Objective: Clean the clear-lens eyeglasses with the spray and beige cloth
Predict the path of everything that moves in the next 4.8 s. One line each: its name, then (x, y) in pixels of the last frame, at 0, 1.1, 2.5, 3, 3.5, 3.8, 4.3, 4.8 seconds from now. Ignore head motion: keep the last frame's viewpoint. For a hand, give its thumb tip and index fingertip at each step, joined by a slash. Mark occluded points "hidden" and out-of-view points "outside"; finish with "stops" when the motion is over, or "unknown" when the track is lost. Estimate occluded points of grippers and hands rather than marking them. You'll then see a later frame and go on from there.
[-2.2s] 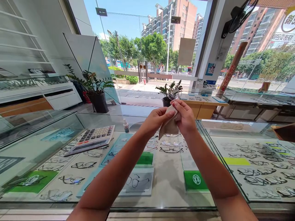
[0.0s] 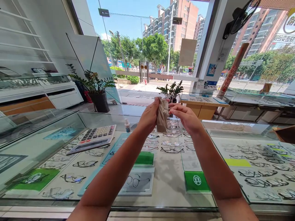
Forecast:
beige cleaning cloth: (162, 115) (163, 113) (151, 116) (159, 110) (143, 107) (142, 107) (143, 106) (146, 107)
thin rose-gold eyeglasses: (170, 106) (170, 108) (174, 107) (177, 111) (170, 96) (168, 98) (168, 96) (170, 96)
left hand: (159, 96)/(168, 103) (172, 109)/(169, 107) (154, 94)/(155, 103) (177, 116)/(171, 98) (163, 103)/(148, 88) (162, 102)/(148, 90) (162, 102)/(149, 87) (162, 102)/(153, 88)
right hand: (170, 110)/(170, 114) (168, 113)/(167, 113) (179, 107)/(180, 111) (182, 111)/(183, 117) (178, 111)/(193, 91) (176, 109)/(189, 93) (179, 106)/(189, 94) (181, 104)/(190, 97)

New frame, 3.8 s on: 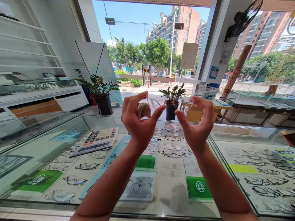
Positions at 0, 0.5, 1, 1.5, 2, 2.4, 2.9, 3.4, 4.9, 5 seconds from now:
beige cleaning cloth: (144, 110) (145, 109) (148, 110) (148, 111) (149, 111) (148, 111) (150, 109) (150, 110) stops
left hand: (164, 106)/(150, 94) (163, 105)/(150, 91) (164, 106)/(154, 92) (163, 106)/(153, 90) (163, 106)/(154, 90) (164, 106)/(154, 90) (165, 105)/(158, 92) (165, 105)/(155, 92) stops
right hand: (178, 112)/(191, 97) (181, 110)/(191, 98) (183, 108)/(192, 100) (181, 109)/(189, 101) (181, 109)/(188, 101) (181, 109)/(188, 102) (183, 110)/(195, 94) (181, 112)/(194, 96) (183, 111)/(193, 99) (181, 110)/(191, 100)

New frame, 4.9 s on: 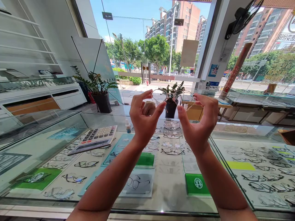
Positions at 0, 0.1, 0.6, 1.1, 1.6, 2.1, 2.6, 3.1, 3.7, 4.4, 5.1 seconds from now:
beige cleaning cloth: (149, 109) (147, 109) (145, 109) (146, 110) (147, 110) (144, 111) (147, 111) (156, 130) (154, 130) (141, 120) (141, 120)
thin rose-gold eyeglasses: (172, 98) (171, 97) (168, 96) (168, 96) (169, 97) (171, 100) (170, 99) (178, 103) (187, 97) (173, 133) hidden
left hand: (164, 103)/(154, 92) (163, 103)/(152, 91) (160, 104)/(146, 87) (160, 105)/(146, 88) (164, 105)/(150, 89) (168, 107)/(149, 95) (166, 104)/(150, 94) (169, 104)/(171, 104) (167, 103)/(168, 107) (147, 92)/(151, 97) (145, 92)/(149, 95)
right hand: (181, 108)/(191, 96) (180, 107)/(189, 98) (178, 107)/(188, 95) (193, 102)/(191, 98) (194, 99)/(189, 98) (194, 100)/(189, 99) (193, 99)/(189, 101) (178, 109)/(177, 108) (184, 110)/(185, 110) (171, 141)/(173, 141) (174, 146)/(175, 147)

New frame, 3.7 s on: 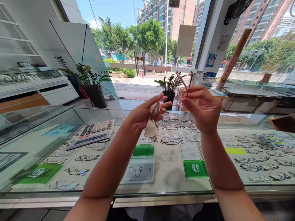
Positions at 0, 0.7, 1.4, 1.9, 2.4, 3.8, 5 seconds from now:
beige cleaning cloth: (152, 122) (138, 112) (137, 112) (137, 112) (162, 108) (164, 106) (165, 106)
thin rose-gold eyeglasses: (184, 86) (171, 125) hidden hidden hidden hidden hidden
clear-frame eyeglasses: hidden hidden hidden (172, 130) (174, 106) (177, 106) (179, 106)
left hand: (164, 93)/(166, 98) (142, 82)/(147, 88) (141, 82)/(145, 86) (142, 83)/(143, 86) (174, 112)/(170, 112) (172, 108)/(171, 109) (175, 108)/(173, 110)
right hand: (182, 99)/(183, 100) (169, 132)/(171, 132) (173, 136)/(173, 138) (173, 130)/(173, 133) (178, 101)/(178, 104) (176, 103)/(182, 108) (179, 102)/(182, 107)

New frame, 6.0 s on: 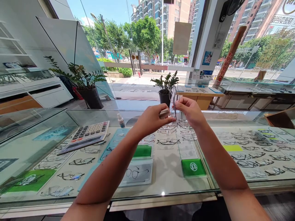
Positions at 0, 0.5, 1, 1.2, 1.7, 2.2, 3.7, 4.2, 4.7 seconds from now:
beige cleaning cloth: (164, 112) (149, 102) (147, 101) (147, 100) (150, 101) stops
clear-frame eyeglasses: (174, 104) (166, 124) (166, 133) (166, 133) (166, 133) (166, 133) (167, 134) stops
left hand: (176, 120)/(168, 119) (160, 104)/(155, 109) (158, 102)/(152, 109) (158, 102)/(152, 109) (159, 103)/(154, 110) stops
right hand: (174, 102)/(178, 107) (170, 129)/(173, 128) (169, 137)/(168, 136) (169, 137)/(169, 136) (169, 137)/(168, 136) (169, 138)/(168, 137) (169, 138)/(169, 137) (170, 127)/(170, 128) (168, 131)/(168, 130)

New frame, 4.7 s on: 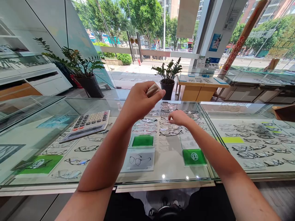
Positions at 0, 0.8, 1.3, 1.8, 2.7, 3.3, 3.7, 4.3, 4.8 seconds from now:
beige cleaning cloth: (153, 90) (153, 91) (163, 98) (164, 97) (164, 97) (161, 96) (162, 98) (154, 95) (151, 94)
thin translucent gray eyeglasses: (168, 119) (168, 122) (175, 100) (175, 100) (176, 98) (173, 97) (172, 98) (170, 107) hidden
left hand: (163, 93)/(157, 99) (164, 93)/(158, 100) (173, 102)/(168, 107) (173, 101)/(169, 105) (174, 99)/(170, 104) (170, 99)/(166, 105) (172, 102)/(169, 108) (166, 100)/(156, 105) (163, 96)/(154, 105)
right hand: (171, 122)/(170, 121) (173, 126)/(172, 127) (175, 96)/(177, 100) (175, 96)/(178, 101) (177, 97)/(179, 101) (176, 100)/(179, 105) (175, 102)/(179, 106) (175, 111)/(178, 114) (172, 127)/(173, 127)

